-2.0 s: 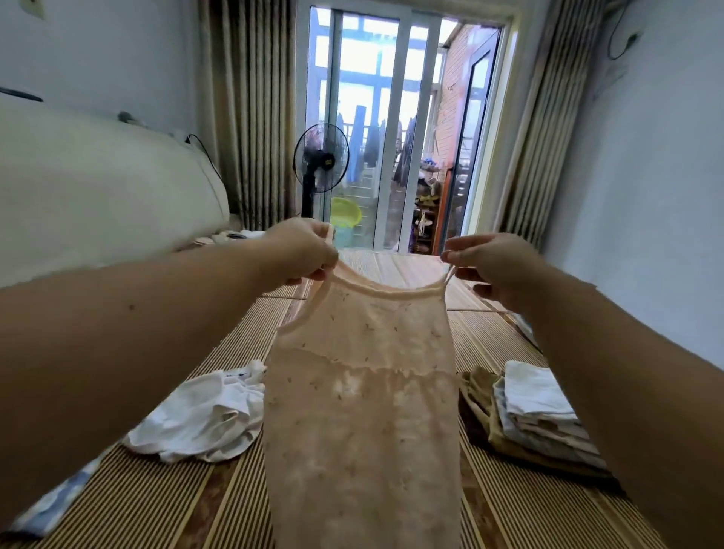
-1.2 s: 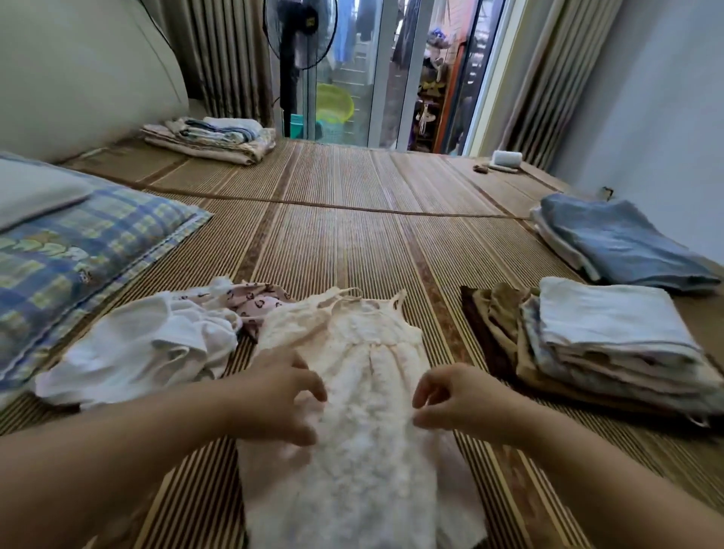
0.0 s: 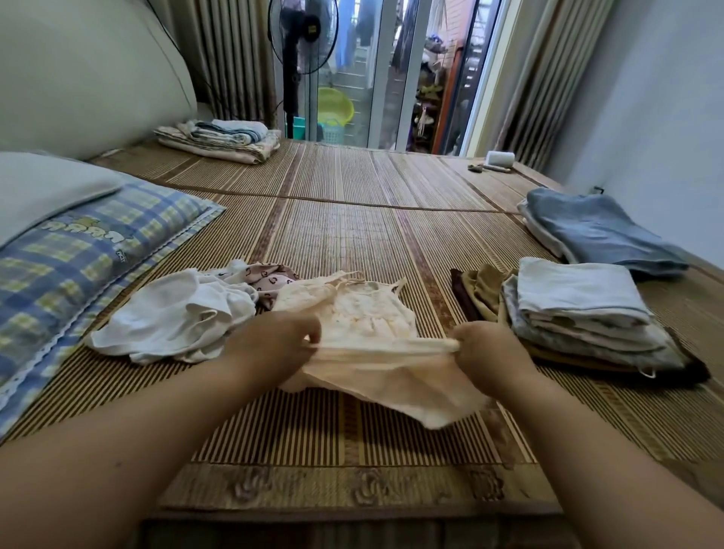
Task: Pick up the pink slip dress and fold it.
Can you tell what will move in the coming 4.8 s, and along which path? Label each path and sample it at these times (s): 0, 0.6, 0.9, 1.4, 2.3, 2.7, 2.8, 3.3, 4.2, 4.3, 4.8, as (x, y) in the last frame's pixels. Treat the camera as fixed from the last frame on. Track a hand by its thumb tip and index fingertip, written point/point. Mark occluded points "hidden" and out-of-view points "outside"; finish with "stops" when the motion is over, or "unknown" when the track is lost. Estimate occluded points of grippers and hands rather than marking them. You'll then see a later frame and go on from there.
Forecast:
pale pink slip dress: (373, 351) (381, 350) (391, 346) (381, 333) (366, 236) (392, 224) (389, 235) (396, 150) (386, 443) (391, 442) (377, 351)
left hand: (321, 339)/(317, 340) (358, 378)/(335, 339) (319, 339)/(325, 333) (209, 312)/(226, 313) (146, 161)/(150, 166) outside outside/(108, 11) outside (153, 497)/(136, 515) (151, 469)/(134, 483) (246, 268)/(244, 296)
right hand: (458, 350)/(449, 358) (443, 334)/(449, 343) (454, 329)/(460, 334) (530, 309)/(527, 309) (581, 205)/(565, 188) outside outside (677, 112)/(681, 73) (652, 475)/(617, 481) (649, 438)/(611, 443) (496, 270)/(497, 286)

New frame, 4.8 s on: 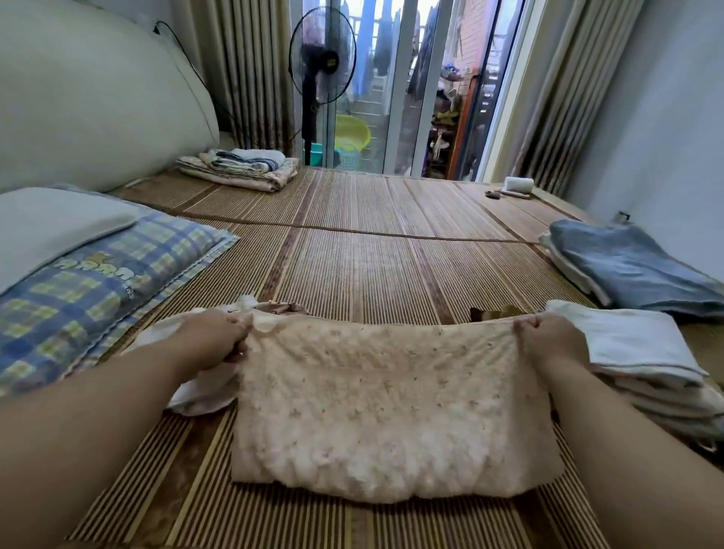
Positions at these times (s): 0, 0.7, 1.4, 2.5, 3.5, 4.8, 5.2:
pale pink slip dress: (390, 408) (379, 415) (391, 429) (390, 411) (381, 438) (376, 428) (387, 448)
left hand: (252, 313)/(249, 343) (344, 473)/(331, 399) outside/(341, 522) (322, 366)/(322, 346) (320, 419)/(333, 425) (331, 432)/(318, 371) (344, 455)/(359, 387)
right hand: (521, 317)/(523, 334) (393, 418)/(406, 379) (396, 491)/(391, 425) (470, 372)/(460, 396) (462, 439)/(454, 448) (399, 419)/(433, 391) (433, 452)/(426, 395)

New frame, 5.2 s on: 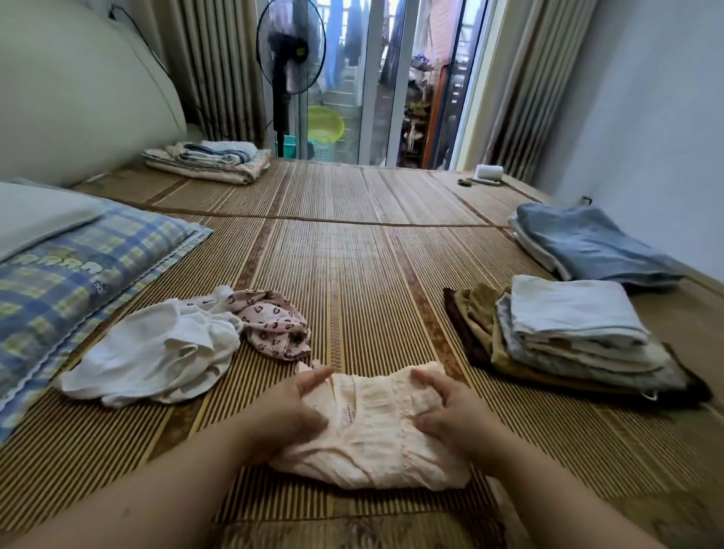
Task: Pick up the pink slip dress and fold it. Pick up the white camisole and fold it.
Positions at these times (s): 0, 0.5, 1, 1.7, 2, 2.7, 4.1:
pale pink slip dress: (371, 428) (609, 297) (613, 308) (644, 303) (582, 331) stops
white camisole: (156, 351) (156, 351) (156, 351) (156, 351) (156, 351) (175, 345) (309, 395)
left hand: (326, 426)/(339, 364) (501, 309)/(498, 255) (596, 305)/(574, 266) (599, 310)/(585, 251) (411, 330)/(398, 253) (176, 403)/(170, 350) (228, 430)/(227, 426)
right hand: (411, 419)/(404, 367) (612, 302)/(598, 241) (608, 290)/(593, 275) (571, 278)/(580, 238) (415, 315)/(417, 246) (171, 367)/(201, 315) (326, 460)/(334, 416)

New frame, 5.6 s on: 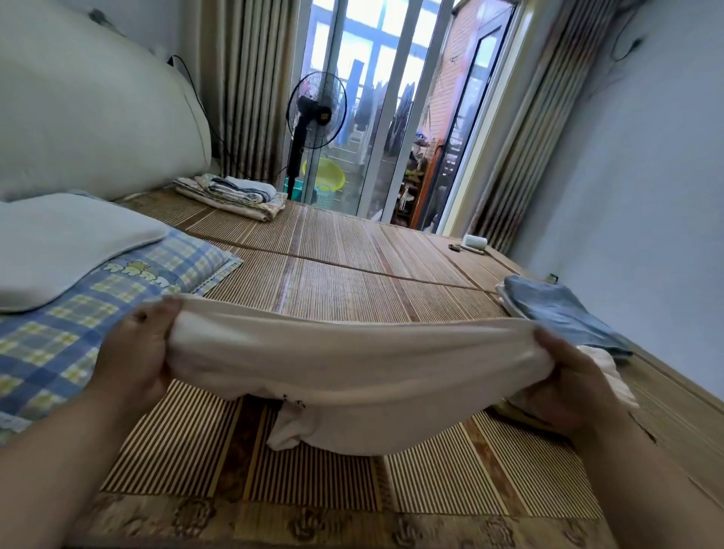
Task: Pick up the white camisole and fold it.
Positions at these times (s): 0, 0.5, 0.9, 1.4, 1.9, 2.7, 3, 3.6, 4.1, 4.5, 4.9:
white camisole: (356, 374) (359, 418) (365, 436) (377, 443) (471, 298) (533, 304) (505, 273) (460, 297) (506, 191) (437, 398) (430, 431)
left hand: (174, 294)/(187, 300) (311, 332)/(313, 337) (363, 356)/(369, 361) (392, 358)/(406, 357) (415, 261)/(391, 208) (452, 163)/(438, 158) (451, 98)/(451, 86) (426, 182)/(430, 186) (479, 123)/(467, 134) (383, 418)/(376, 431) (370, 469)/(363, 478)
right hand: (529, 331)/(499, 330) (429, 343)/(427, 341) (382, 362)/(378, 368) (389, 360)/(379, 358) (523, 104)/(509, 100) (637, 110)/(614, 118) (666, 151)/(619, 118) (530, 200)/(529, 205) (562, 159)/(562, 163) (491, 441)/(493, 448) (494, 503)/(488, 503)

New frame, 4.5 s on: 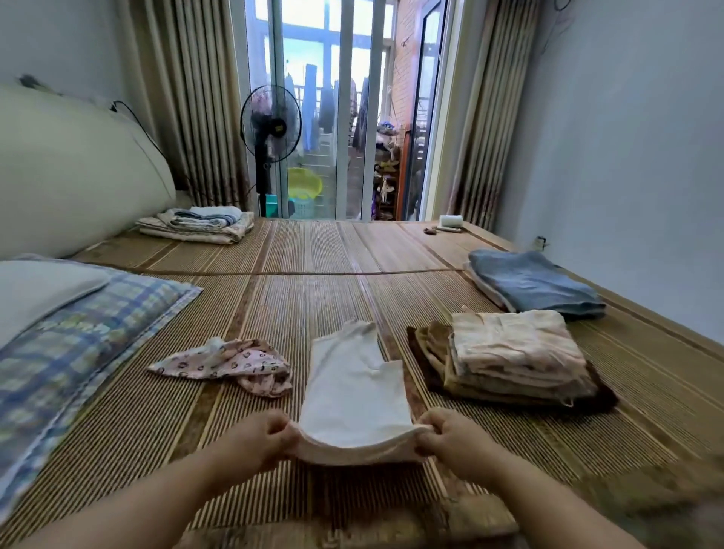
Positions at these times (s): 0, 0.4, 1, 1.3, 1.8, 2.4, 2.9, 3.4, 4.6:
white camisole: (354, 396) (349, 430) (354, 411) (355, 411) (352, 414) (345, 417) (354, 411) (349, 428) (353, 447)
left hand: (299, 427)/(295, 441) (287, 480)/(278, 490) (312, 394)/(305, 369) (327, 491)/(335, 422) (306, 390)/(305, 390) (308, 377)/(311, 376) (312, 457)/(332, 429) (282, 423)/(284, 426) (327, 474)/(313, 474)
right hand: (413, 429)/(414, 436) (415, 492)/(410, 493) (406, 375)/(416, 357) (383, 475)/(380, 423) (376, 439)/(383, 409) (363, 421)/(376, 387) (402, 466)/(390, 446) (409, 399)/(401, 404) (384, 431)/(395, 380)

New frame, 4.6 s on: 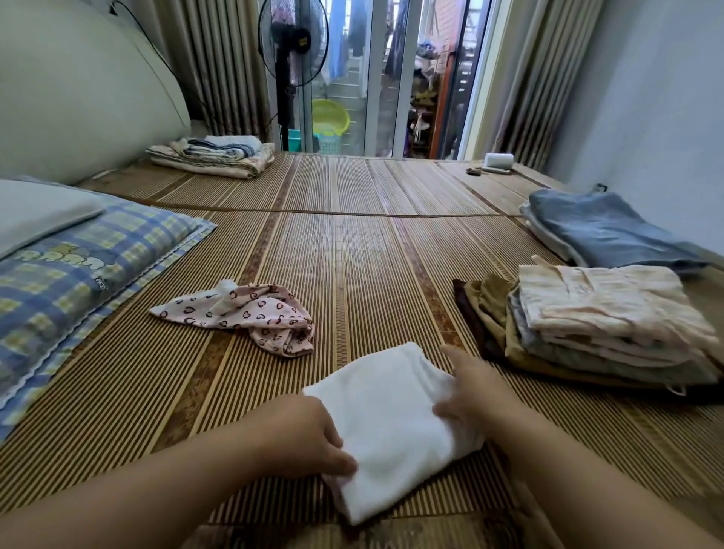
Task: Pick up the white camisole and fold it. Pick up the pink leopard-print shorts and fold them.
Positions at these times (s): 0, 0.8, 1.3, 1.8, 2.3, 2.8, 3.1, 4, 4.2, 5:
white camisole: (390, 424) (397, 450) (402, 436) (434, 383) (568, 312) (567, 322) (558, 322) (591, 302) stops
left hand: (360, 463)/(342, 457) (370, 463)/(327, 417) (365, 453)/(328, 379) (437, 363)/(463, 300) (633, 261)/(670, 197) (570, 286)/(561, 258) (646, 307)/(607, 257) (481, 325)/(483, 253) (355, 353)/(348, 287) (236, 377)/(228, 341)
right hand: (429, 406)/(443, 344) (421, 422)/(446, 403) (446, 437)/(434, 378) (488, 402)/(478, 348) (712, 277)/(680, 287) (684, 263)/(688, 226) (609, 280)/(609, 262) (478, 310)/(475, 249) (365, 349)/(360, 286) (273, 333)/(276, 336)

